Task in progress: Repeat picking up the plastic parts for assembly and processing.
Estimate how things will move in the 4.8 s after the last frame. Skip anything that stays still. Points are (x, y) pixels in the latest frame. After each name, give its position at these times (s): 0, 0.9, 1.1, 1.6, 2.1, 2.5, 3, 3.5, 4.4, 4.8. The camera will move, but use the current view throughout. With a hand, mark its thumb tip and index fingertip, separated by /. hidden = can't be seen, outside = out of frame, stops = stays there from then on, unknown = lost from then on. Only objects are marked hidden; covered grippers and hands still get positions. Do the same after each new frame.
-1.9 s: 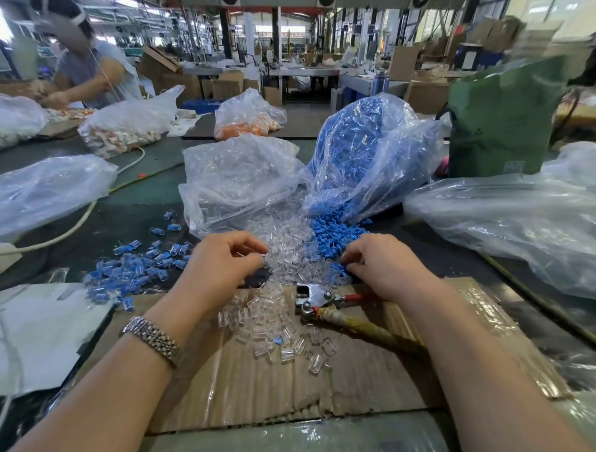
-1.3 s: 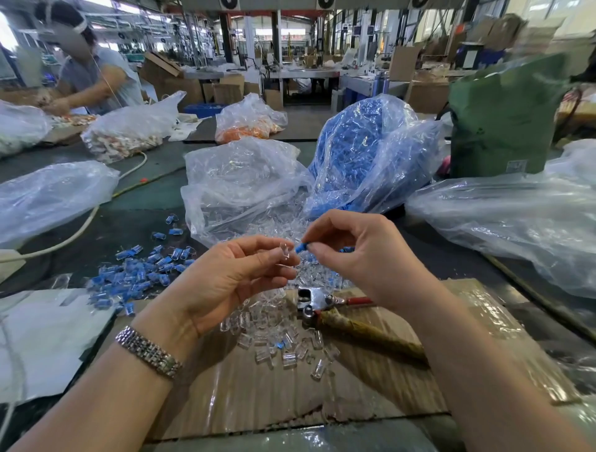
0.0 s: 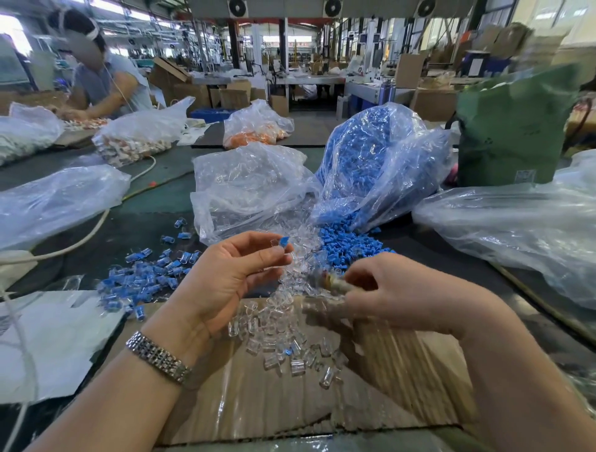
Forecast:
pliers with red and taped handles: (343, 287) (339, 272) (337, 272) (341, 313) (342, 327) (342, 327) (342, 327) (342, 327) (342, 328) (343, 290)
clear plastic shell: (280, 245) (297, 252) (295, 252) hidden hidden hidden hidden hidden hidden hidden
small blue plastic insert: (284, 241) (301, 248) (299, 248) hidden hidden hidden hidden hidden hidden hidden
clear plastic shell: hidden hidden hidden hidden hidden (279, 289) (279, 255) (294, 256) (286, 252) (278, 245)
small blue plastic insert: hidden hidden hidden hidden hidden hidden (336, 248) (304, 251) (293, 251) (282, 241)
left hand: (279, 255)/(285, 241) (301, 260)/(303, 243) (297, 257)/(300, 243) (219, 259)/(238, 247) (281, 280)/(282, 276) (279, 287)/(283, 282) (274, 263)/(276, 252) (286, 265)/(295, 251) (285, 263)/(290, 247) (276, 256)/(282, 239)
right hand: (341, 302)/(353, 305) (316, 279)/(336, 290) (309, 276)/(333, 287) (335, 327)/(344, 308) (373, 257)/(370, 260) (353, 275)/(351, 274) (335, 248)/(336, 249) (311, 250)/(311, 251) (355, 355)/(353, 306) (343, 308)/(354, 314)

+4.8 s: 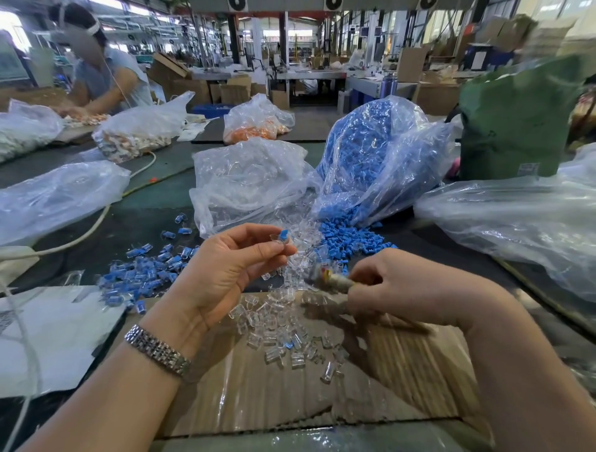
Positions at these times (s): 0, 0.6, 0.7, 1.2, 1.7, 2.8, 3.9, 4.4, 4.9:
pliers with red and taped handles: (345, 284) (348, 266) (347, 268) (340, 267) (345, 307) (346, 322) stops
clear plastic shell: (279, 240) (296, 245) (297, 245) (296, 248) hidden hidden hidden hidden hidden
small blue plastic insert: (283, 235) (300, 240) (301, 242) (299, 243) hidden hidden hidden hidden hidden
clear plastic shell: hidden hidden hidden hidden hidden (276, 281) (299, 253) (299, 255) (291, 246)
small blue plastic insert: hidden hidden hidden hidden hidden hidden (305, 254) (303, 251) (297, 245)
left hand: (277, 250)/(283, 233) (297, 252)/(298, 234) (299, 251)/(299, 234) (296, 253)/(298, 240) (205, 261)/(222, 254) (274, 281)/(284, 276) (310, 269)/(303, 238) (299, 265)/(304, 250) (292, 255)/(297, 245)
right hand: (344, 302)/(355, 308) (330, 277)/(349, 295) (328, 278)/(347, 296) (313, 272)/(339, 294) (333, 336)/(346, 303) (346, 269)/(345, 269) (309, 252)/(304, 250) (309, 253)/(307, 251) (357, 355)/(351, 303)

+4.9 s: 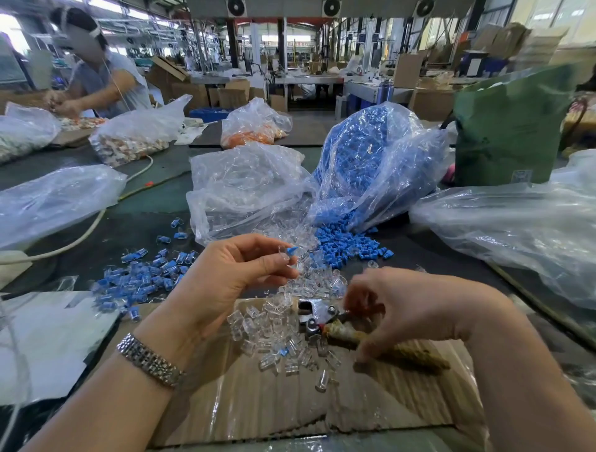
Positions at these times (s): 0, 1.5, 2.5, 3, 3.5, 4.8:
pliers with red and taped handles: (340, 329) (331, 270) (345, 330) stops
clear plastic shell: hidden hidden hidden (264, 261) (275, 252) (282, 261)
left hand: (286, 261)/(292, 251) (287, 256)/(292, 241) (244, 271)/(252, 264) (260, 260)/(257, 259) (269, 261)/(278, 253) (281, 267)/(293, 258)
right hand: (351, 362)/(345, 310) (305, 282)/(338, 293) (372, 263)/(370, 267) (349, 257)/(333, 250) (348, 270)/(342, 270) (291, 263)/(287, 256)

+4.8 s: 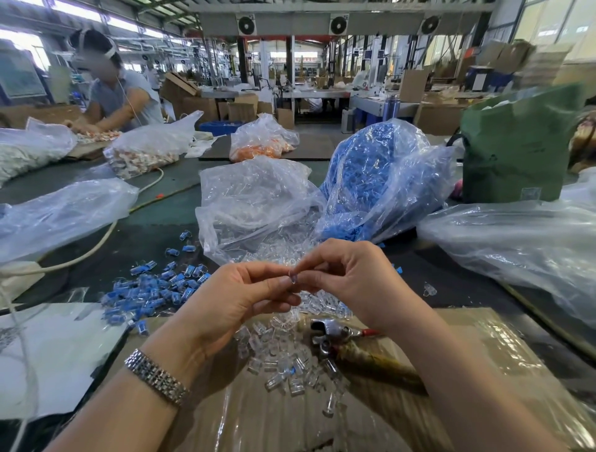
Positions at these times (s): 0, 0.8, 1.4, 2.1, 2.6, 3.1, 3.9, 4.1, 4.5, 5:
pliers with red and taped handles: (350, 349) (350, 349) (353, 281) (332, 282) (344, 285) (353, 342) stops
clear plastic shell: (291, 278) (286, 273) (277, 256) (288, 262) (264, 253) hidden hidden hidden hidden hidden
small blue plastic insert: (295, 277) (292, 271) (281, 253) (292, 257) (267, 248) hidden hidden hidden hidden hidden
clear plastic shell: hidden hidden hidden hidden hidden hidden hidden hidden (266, 273) (306, 276)
small blue plastic insert: hidden hidden hidden hidden hidden hidden hidden hidden (369, 274) (317, 267)
left hand: (289, 284)/(301, 275) (286, 280)/(292, 272) (276, 263)/(282, 252) (292, 270)/(293, 257) (268, 263)/(268, 248) (233, 282)/(232, 268) (258, 287)/(254, 279) (257, 296)/(258, 295) (265, 287)/(268, 267) (297, 285)/(304, 272)
right hand: (299, 280)/(295, 273) (314, 316)/(317, 278) (340, 303)/(357, 307) (311, 293)/(330, 307) (318, 303)/(348, 304) (341, 362)/(347, 324) (389, 272)/(378, 269) (383, 285)/(357, 281) (372, 283)/(364, 275) (323, 267)/(322, 264)

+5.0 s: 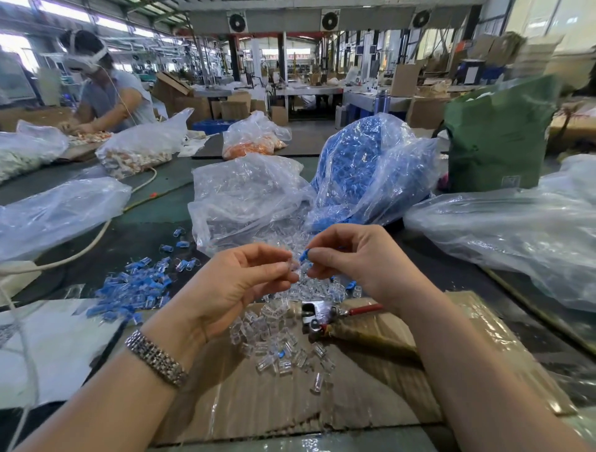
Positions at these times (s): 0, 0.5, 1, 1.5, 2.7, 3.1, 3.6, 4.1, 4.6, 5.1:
pliers with red and taped handles: (343, 329) (343, 329) (343, 329) (338, 278) (336, 295) (341, 333) stops
clear plastic shell: (293, 264) (286, 263) (282, 263) (270, 252) (237, 248) hidden hidden hidden hidden hidden
small blue plastic insert: (304, 255) (291, 265) (288, 261) (275, 249) (239, 244) hidden hidden hidden hidden hidden
clear plastic shell: hidden hidden hidden hidden hidden hidden (256, 271) (270, 268) (273, 263) (278, 265)
left hand: (285, 273)/(292, 261) (284, 277)/(297, 265) (281, 272)/(288, 260) (269, 262)/(278, 247) (241, 256)/(242, 242) (260, 289)/(278, 286) (251, 270)/(252, 274) (267, 283)/(276, 266) (271, 276)/(281, 263) (276, 277)/(285, 265)
right hand: (310, 255)/(308, 252) (295, 265)/(295, 263) (323, 326)/(323, 287) (329, 291)/(344, 302) (321, 310)/(347, 305) (322, 334)/(337, 314) (350, 279)/(342, 276) (350, 283)/(344, 292) (343, 282)/(341, 287) (307, 252)/(304, 250)

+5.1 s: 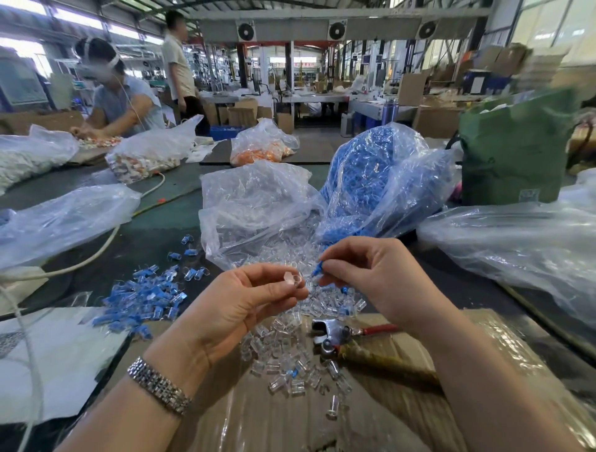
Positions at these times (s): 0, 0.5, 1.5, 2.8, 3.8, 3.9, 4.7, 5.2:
pliers with red and taped handles: (353, 349) (353, 349) (346, 291) (349, 349) stops
clear plastic shell: (292, 279) (291, 283) (287, 267) hidden hidden hidden hidden hidden
small blue plastic insert: (318, 269) (296, 283) (292, 264) hidden hidden hidden hidden hidden
clear plastic shell: hidden hidden hidden hidden (277, 303) (277, 304) (291, 279) (294, 283)
left hand: (290, 291)/(298, 279) (292, 297)/(299, 283) (291, 279)/(294, 259) (237, 280)/(256, 269) (281, 306)/(279, 297) (277, 304)/(276, 303) (290, 281)/(289, 284) (294, 300)/(300, 283)
right hand: (322, 266)/(319, 264) (300, 281)/(299, 282) (329, 307)/(346, 318) (351, 277)/(354, 281) (364, 293)/(364, 293) (368, 285)/(370, 287) (309, 280)/(307, 278) (304, 285)/(301, 282)

